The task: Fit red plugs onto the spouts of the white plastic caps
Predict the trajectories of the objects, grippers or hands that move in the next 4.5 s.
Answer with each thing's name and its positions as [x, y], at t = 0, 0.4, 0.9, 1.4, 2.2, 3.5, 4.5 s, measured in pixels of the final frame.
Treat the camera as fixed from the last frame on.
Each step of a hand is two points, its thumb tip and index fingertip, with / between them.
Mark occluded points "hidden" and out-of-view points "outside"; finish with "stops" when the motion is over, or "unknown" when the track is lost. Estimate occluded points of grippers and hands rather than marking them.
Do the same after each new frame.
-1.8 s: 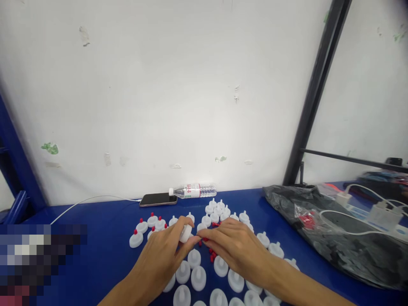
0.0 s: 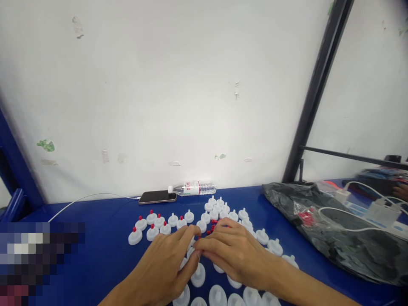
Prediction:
left hand: [195, 250]/[202, 239] [195, 251]/[203, 234] [196, 249]/[202, 240] [196, 251]/[203, 240] [197, 248]/[203, 244] [197, 251]/[203, 251] [197, 249]/[205, 244]
right hand: [207, 251]/[197, 248] [208, 252]/[198, 249] [208, 254]/[197, 248] [208, 253]/[197, 247] [206, 254]/[197, 247] [205, 256]/[204, 251] [206, 257]/[203, 253]

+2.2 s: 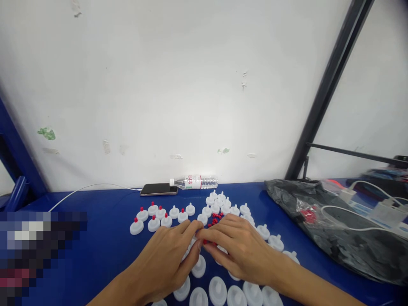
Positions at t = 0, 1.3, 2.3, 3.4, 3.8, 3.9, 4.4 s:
right hand: [208, 247]/[199, 239] [206, 249]/[206, 243] [208, 250]/[205, 245] [208, 247]/[206, 243] [209, 245]/[208, 246] [208, 245]/[207, 245] [209, 247]/[205, 243]

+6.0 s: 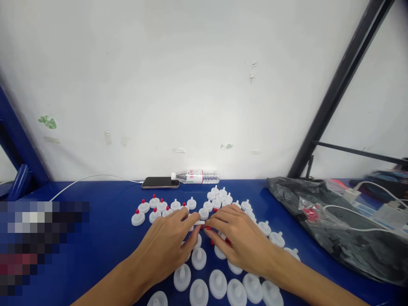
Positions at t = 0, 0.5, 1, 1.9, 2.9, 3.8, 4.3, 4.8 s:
left hand: [196, 226]/[200, 225] [192, 221]/[194, 224] [190, 222]/[193, 229] [189, 225]/[190, 235] stops
right hand: [210, 230]/[205, 231] [213, 227]/[208, 230] [212, 229]/[206, 226] [212, 229]/[210, 235] [212, 231]/[212, 239] [211, 233]/[210, 238] [211, 234]/[210, 239] [210, 238]/[209, 242]

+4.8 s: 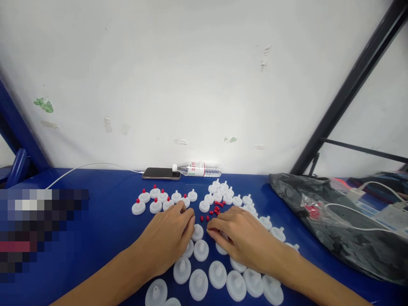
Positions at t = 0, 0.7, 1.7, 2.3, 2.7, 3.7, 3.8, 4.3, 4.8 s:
white plastic spout cap: [197, 232] [197, 232] [197, 232] [197, 232] [197, 232] [199, 231] [199, 230] [199, 226] [198, 217]
left hand: [192, 218]/[191, 228] [191, 218]/[192, 228] [192, 217]/[191, 228] [191, 218]/[191, 228] [195, 217]/[192, 230] [197, 220]/[198, 227] [196, 219]/[199, 227] [197, 216]/[200, 223] [196, 211]/[204, 211]
right hand: [212, 230]/[210, 234] [211, 230]/[208, 233] [212, 230]/[209, 234] [213, 229]/[209, 232] [212, 227]/[213, 226] [210, 228]/[210, 228] [210, 229]/[209, 229] stops

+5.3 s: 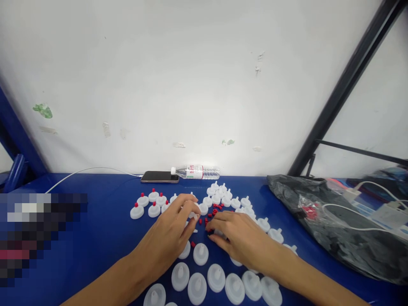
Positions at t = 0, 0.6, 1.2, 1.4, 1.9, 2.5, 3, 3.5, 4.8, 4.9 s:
left hand: [192, 215]/[199, 217] [194, 219]/[206, 215] [196, 215]/[200, 220] [196, 216]/[198, 225] [197, 219]/[198, 230] [202, 222]/[203, 218] [194, 219]/[205, 218] [190, 220]/[206, 219] [201, 230]/[208, 225] [200, 230]/[208, 224]
right hand: [212, 235]/[209, 234] [215, 230]/[209, 233] [214, 224]/[203, 221] [213, 224]/[201, 222] [215, 224]/[199, 218] [215, 224]/[203, 221] [217, 229]/[201, 224] [217, 230]/[203, 231] [216, 228]/[210, 234] [215, 228]/[210, 234]

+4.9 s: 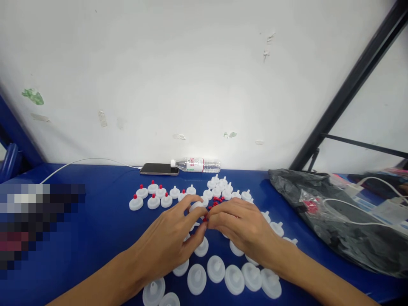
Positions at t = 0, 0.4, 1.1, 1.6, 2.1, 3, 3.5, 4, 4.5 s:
white plastic spout cap: [198, 209] [198, 209] [198, 211] [198, 212] [198, 213] [197, 215] [198, 214] [205, 221] [205, 223]
small red plug: [207, 218] [206, 218] [206, 222] [206, 224] [208, 225] [207, 226] [206, 227] hidden hidden
left hand: [201, 222]/[209, 217] [201, 222]/[209, 217] [203, 223]/[208, 218] [202, 226]/[207, 222] [206, 229]/[210, 221] [194, 230]/[207, 227] [204, 232]/[214, 215] [220, 237]/[222, 212] [227, 250]/[230, 222]
right hand: [216, 221]/[211, 227] [215, 221]/[212, 226] [213, 221]/[210, 221] [213, 223]/[211, 223] [214, 219]/[212, 223] [212, 224]/[211, 227] [212, 224]/[202, 218] [215, 227]/[205, 226] [215, 232]/[204, 234]

